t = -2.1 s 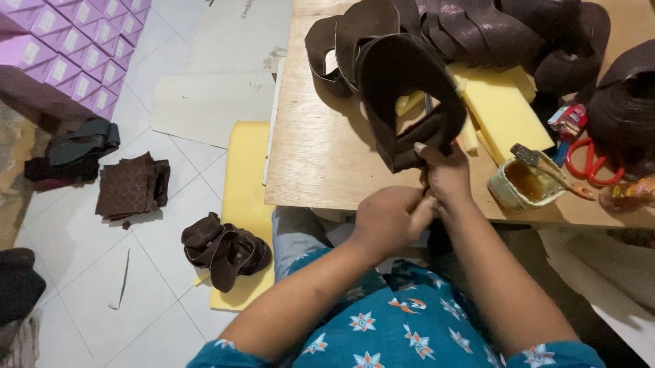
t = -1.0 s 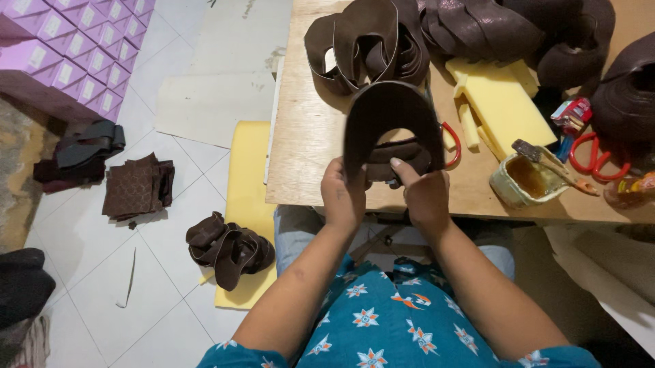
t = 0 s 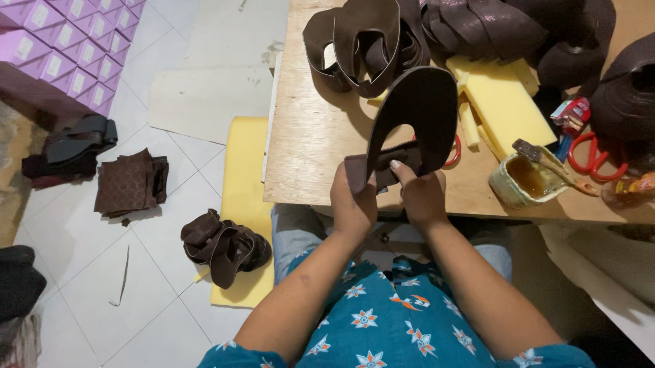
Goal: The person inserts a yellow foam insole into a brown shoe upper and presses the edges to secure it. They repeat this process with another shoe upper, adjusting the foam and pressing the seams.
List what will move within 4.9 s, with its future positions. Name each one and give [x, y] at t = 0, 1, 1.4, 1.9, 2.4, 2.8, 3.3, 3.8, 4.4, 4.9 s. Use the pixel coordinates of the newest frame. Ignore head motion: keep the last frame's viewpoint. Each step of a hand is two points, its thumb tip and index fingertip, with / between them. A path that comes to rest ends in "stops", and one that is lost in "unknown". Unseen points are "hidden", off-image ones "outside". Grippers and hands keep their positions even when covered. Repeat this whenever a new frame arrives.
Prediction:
brown leather shoe upper: [405, 128] [434, 172] [434, 178] [399, 200] [432, 201] [397, 120] [408, 116] [402, 161] [350, 203] [384, 141]
thin black poking tool: hidden hidden hidden hidden hidden hidden [392, 197] [420, 204] [417, 206] hidden
left hand: [372, 170]/[371, 161] [379, 165]/[377, 162] [375, 163]/[377, 166] [379, 178]/[382, 169] [371, 182]/[371, 175] [354, 150]/[353, 160] [377, 163]/[358, 141] [364, 168]/[372, 145] [357, 146]/[360, 144] [366, 203]/[369, 200]
right hand: [394, 165]/[395, 174] [386, 171]/[385, 169] [385, 170]/[382, 168] [388, 173]/[388, 156] [381, 210]/[378, 186] [410, 154]/[395, 159] [398, 140]/[390, 138] [387, 160]/[385, 152] [383, 171]/[382, 159] [397, 160]/[399, 157]

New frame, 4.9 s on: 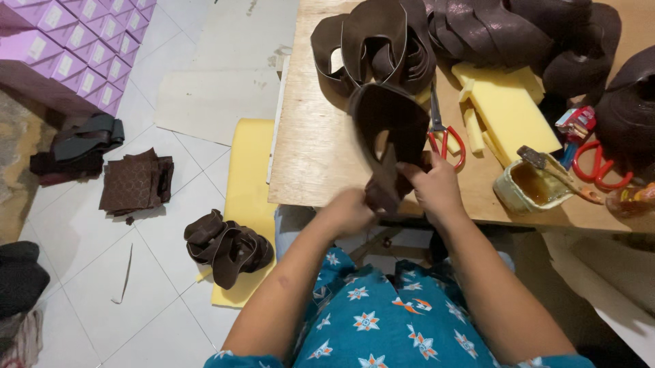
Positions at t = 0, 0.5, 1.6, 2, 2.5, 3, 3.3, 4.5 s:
brown leather shoe upper: [389, 145] [340, 186] [343, 191] stops
thin black poking tool: hidden hidden hidden [421, 167] [404, 170] [412, 172] [408, 173] [417, 180]
left hand: [369, 206]/[372, 204] [399, 173]/[393, 170] [392, 183]/[393, 174] [387, 183]/[385, 169] [390, 182]/[395, 173] [390, 184]/[388, 170] [391, 183]/[392, 173] [389, 182]/[386, 168]
right hand: [402, 164]/[403, 161] [402, 183]/[406, 172] [404, 177]/[407, 169] [435, 154]/[436, 157] [406, 168]/[411, 168] [414, 166]/[421, 168] [408, 171]/[415, 171] [419, 181]/[423, 180]

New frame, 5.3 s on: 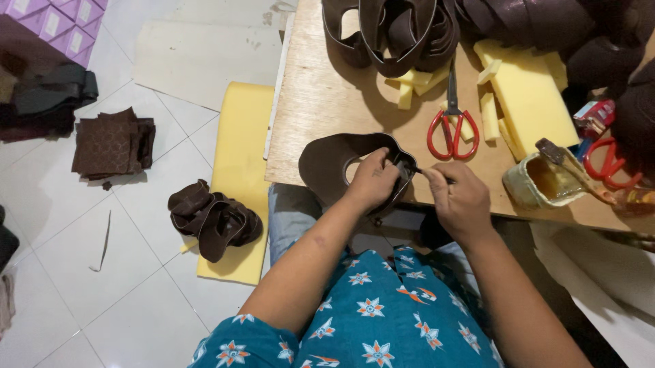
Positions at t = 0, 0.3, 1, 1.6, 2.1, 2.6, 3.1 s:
brown leather shoe upper: [347, 170] [346, 169] [347, 171] [347, 172] [347, 173] [380, 156] [466, 93]
thin black poking tool: [425, 172] [426, 172] [428, 169] [426, 167] [427, 175] [427, 182] [427, 190]
left hand: [395, 167]/[392, 153] [394, 167]/[391, 153] [396, 168]/[403, 167] [394, 166]/[403, 162] [395, 165]/[405, 162] [416, 222]/[419, 211] [439, 156]/[435, 146]
right hand: [430, 172]/[433, 171] [435, 172]/[438, 174] [435, 172]/[437, 173] [437, 170]/[437, 172] [422, 169]/[411, 167] [410, 164]/[412, 165] [443, 134]/[439, 138]

